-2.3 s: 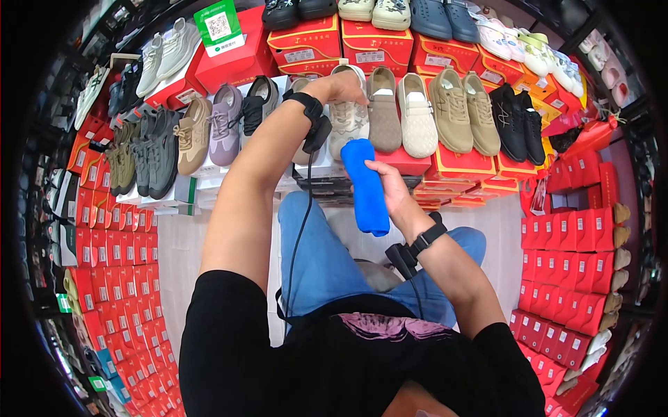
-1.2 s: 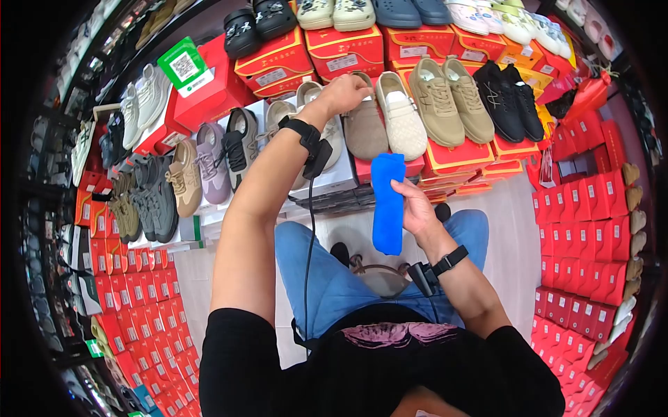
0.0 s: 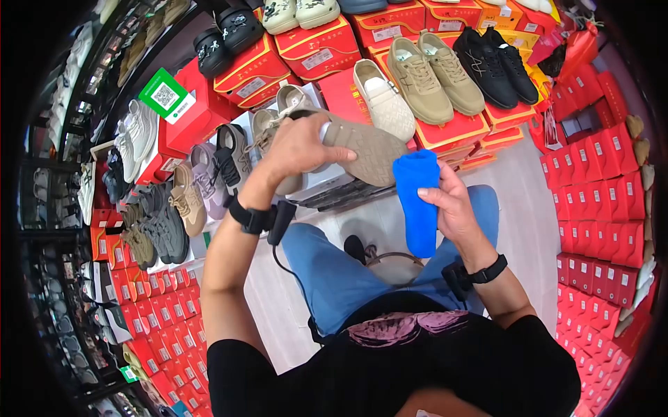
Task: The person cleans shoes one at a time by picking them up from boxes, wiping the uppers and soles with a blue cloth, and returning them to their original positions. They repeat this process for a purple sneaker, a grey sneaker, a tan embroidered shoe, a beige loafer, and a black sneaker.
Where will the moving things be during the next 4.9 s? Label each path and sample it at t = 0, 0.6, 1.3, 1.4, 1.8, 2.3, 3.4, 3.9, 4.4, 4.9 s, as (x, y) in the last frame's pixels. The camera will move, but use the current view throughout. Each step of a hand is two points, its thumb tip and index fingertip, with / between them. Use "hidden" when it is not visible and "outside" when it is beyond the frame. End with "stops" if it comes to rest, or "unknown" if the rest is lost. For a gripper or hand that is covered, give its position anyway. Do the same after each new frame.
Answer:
rolled blue cloth: (419, 203) (422, 254) (373, 221) (400, 225) (440, 196) (389, 214) (420, 214) (403, 184) (381, 219) (389, 176)
brown buckled loafer: (350, 146) (342, 209) (341, 223) (337, 220) (352, 218) (352, 227) (329, 210) (345, 201) (366, 195) (346, 198)
left hand: (351, 158)/(331, 129) (348, 230)/(320, 192) (367, 254)/(347, 220) (358, 246)/(335, 218) (367, 248)/(347, 218) (369, 256)/(353, 231) (344, 231)/(308, 208) (341, 210)/(326, 200) (332, 209)/(345, 202) (322, 206)/(337, 194)
right hand: (421, 190)/(419, 163) (423, 256)/(417, 219) (369, 234)/(336, 222) (396, 237)/(366, 223) (442, 200)/(413, 181) (378, 220)/(353, 210) (415, 221)/(389, 205) (390, 186)/(375, 155) (364, 231)/(341, 209) (382, 180)/(349, 165)

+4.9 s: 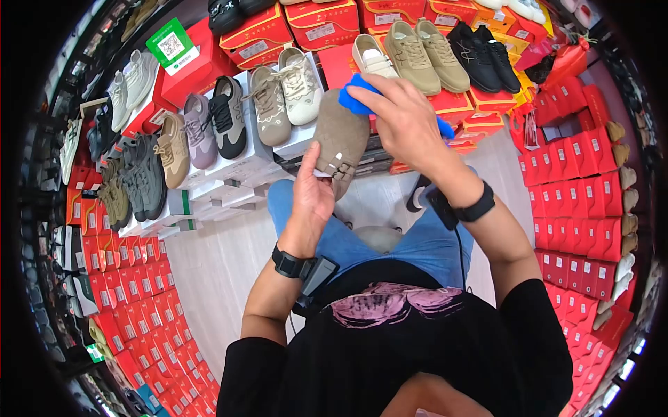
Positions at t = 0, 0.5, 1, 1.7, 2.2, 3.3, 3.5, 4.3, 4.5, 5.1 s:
rolled blue cloth: (388, 106) (375, 141) (374, 159) (376, 218) (364, 191) (388, 175) (381, 157) (387, 192) (397, 185) (398, 127)
brown buckled loafer: (339, 141) (334, 141) (308, 121) (287, 114) (295, 116) (341, 155) (344, 169) (315, 132) (317, 131) (332, 147)
left hand: (317, 143)/(330, 139) (312, 142)/(327, 140) (281, 130)/(302, 121) (254, 128)/(286, 115) (267, 127)/(294, 107) (316, 155)/(332, 146) (324, 156)/(338, 153) (289, 136)/(316, 126) (289, 137)/(314, 127) (310, 144)/(328, 140)
right hand: (381, 113)/(354, 91) (368, 151)/(344, 132) (383, 168)/(358, 145) (363, 201)/(349, 179) (348, 157)/(338, 164) (370, 150)/(366, 124) (371, 138)/(354, 100) (377, 201)/(357, 189) (393, 191)/(373, 177) (376, 157)/(356, 151)

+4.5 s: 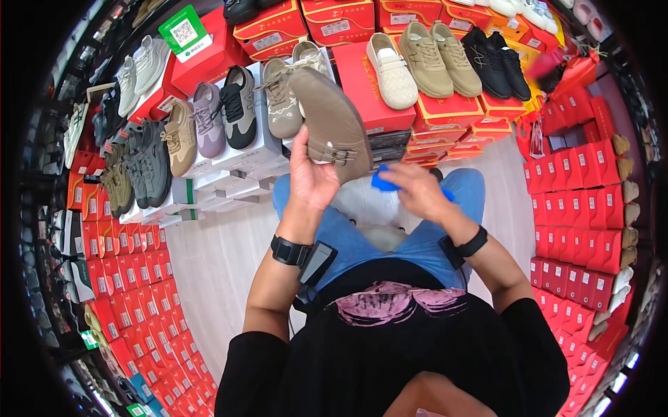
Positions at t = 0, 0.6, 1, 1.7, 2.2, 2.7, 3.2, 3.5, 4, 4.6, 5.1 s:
rolled blue cloth: (407, 185) (417, 126) (388, 148) (404, 215) (460, 185) (413, 172) (391, 143) (388, 138) (431, 147) (415, 133) (445, 154)
brown buckled loafer: (332, 125) (346, 142) (374, 195) (369, 155) (371, 113) (370, 83) (359, 74) stops
cream buckled loafer: (392, 72) (392, 72) (392, 72) (392, 72) (392, 72) (392, 72) (392, 72) (392, 72) (392, 72) (395, 72) (421, 66)
left hand: (303, 129)/(329, 121) (325, 137)/(342, 135) (343, 172)/(362, 147) (345, 152)/(345, 120) (363, 112)/(344, 87) (400, 67)/(368, 64) (389, 52)/(363, 55) (379, 54)/(358, 57) (399, 44)/(386, 36) (410, 65)/(386, 57) (416, 85)/(404, 58)
right hand: (403, 190)/(384, 175) (394, 154)/(376, 146) (388, 146)/(356, 136) (392, 172)/(369, 152) (472, 166)/(447, 137) (416, 151)/(401, 131) (391, 119)/(374, 119) (388, 115)/(375, 113) (433, 131)/(425, 121) (422, 115)/(420, 108) (450, 138)/(449, 120)

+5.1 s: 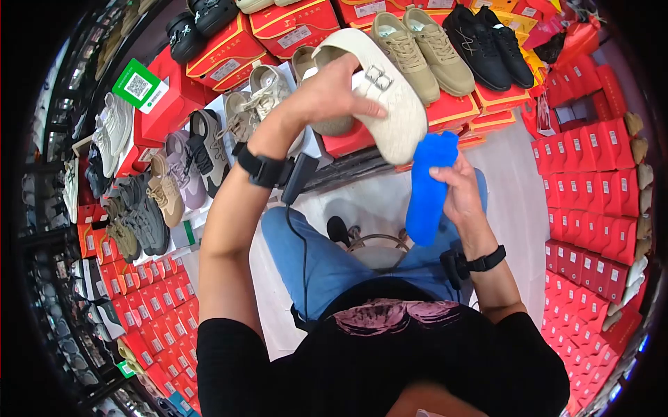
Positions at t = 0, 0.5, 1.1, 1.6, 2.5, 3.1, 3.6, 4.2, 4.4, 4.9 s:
rolled blue cloth: (429, 188) (392, 187) (384, 232) (340, 209) (360, 202) (367, 170) (363, 179) (364, 161) (360, 179) (339, 188)
cream buckled loafer: (380, 94) (352, 221) (325, 228) (338, 225) (307, 205) (288, 190) (297, 196) (324, 173) (321, 174) (311, 172)
left hand: (382, 111)/(366, 73) (351, 252)/(351, 207) (331, 260)/(319, 215) (343, 250)/(327, 203) (324, 223)/(293, 186) (276, 190)/(273, 173) (284, 190)/(293, 181) (290, 189)/(302, 179) (297, 187)/(311, 177) (286, 185)/(306, 171)
right hand: (433, 169)/(432, 142) (380, 183)/(378, 139) (381, 239)/(350, 229) (332, 213)/(294, 202) (355, 207)/(321, 195) (367, 173)/(354, 139) (338, 180)/(315, 147) (351, 163)/(320, 145) (342, 187)/(313, 172) (342, 187)/(301, 183)

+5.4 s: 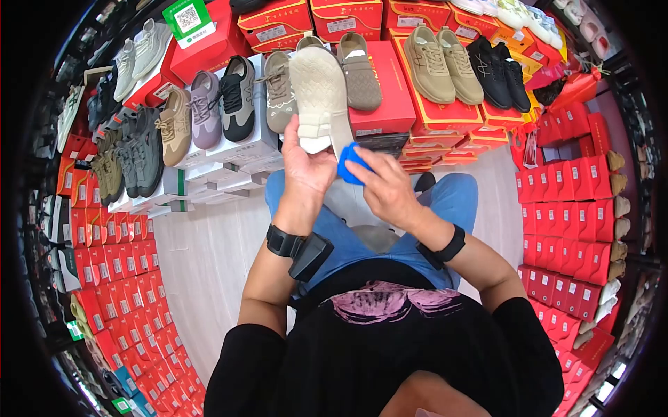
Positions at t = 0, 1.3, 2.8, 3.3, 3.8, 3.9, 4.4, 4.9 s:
rolled blue cloth: (365, 172) (393, 178) (431, 167) (408, 133) (466, 173) (478, 188) (476, 198) (477, 207)
cream buckled loafer: (320, 102) (317, 155) (412, 90) (396, 76) stops
left hand: (293, 113)/(316, 104) (296, 144)/(325, 131) (430, 84)/(417, 68) (412, 70)/(401, 55) (384, 111)/(377, 97) (352, 136)/(349, 130) (308, 184)/(303, 174) (303, 177)/(299, 170)
right hand: (369, 182)/(351, 163) (383, 153)/(378, 133) (445, 145)/(436, 136) (425, 112)/(412, 109) (460, 145)/(452, 140) (470, 167)/(471, 154) (465, 191)/(469, 173) (462, 199)/(470, 180)

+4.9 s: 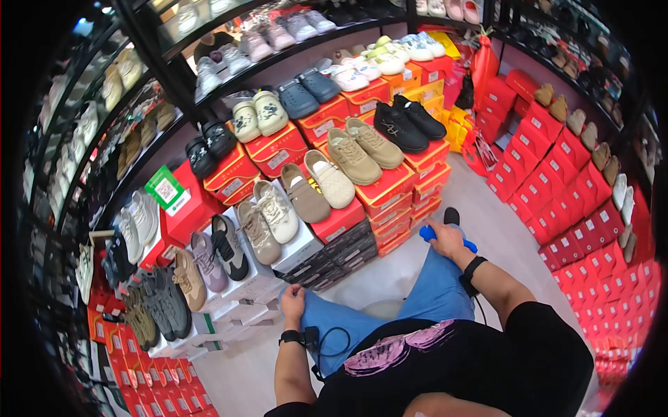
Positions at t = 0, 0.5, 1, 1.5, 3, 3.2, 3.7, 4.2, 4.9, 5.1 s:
rolled blue cloth: (447, 239) (449, 231) (457, 193) (422, 183) (401, 189) (396, 182) (405, 181) (400, 183) (390, 185) (401, 176)
left hand: (302, 289)/(298, 286) (312, 282)/(308, 281) (342, 265)/(343, 265) (378, 223)/(380, 226) (395, 179)/(390, 174) (390, 172)/(380, 169) (393, 168)/(384, 166) (347, 138)/(333, 136) (366, 147)/(348, 147) (364, 148)/(343, 145)
right hand: (431, 241)/(429, 223) (432, 230)/(434, 219) (441, 193)/(441, 183) (404, 178)/(398, 169) (402, 147)/(384, 163) (392, 160)/(382, 162) (393, 162)/(389, 166) (387, 163)/(383, 167) (382, 164)/(379, 167) (390, 157)/(385, 157)

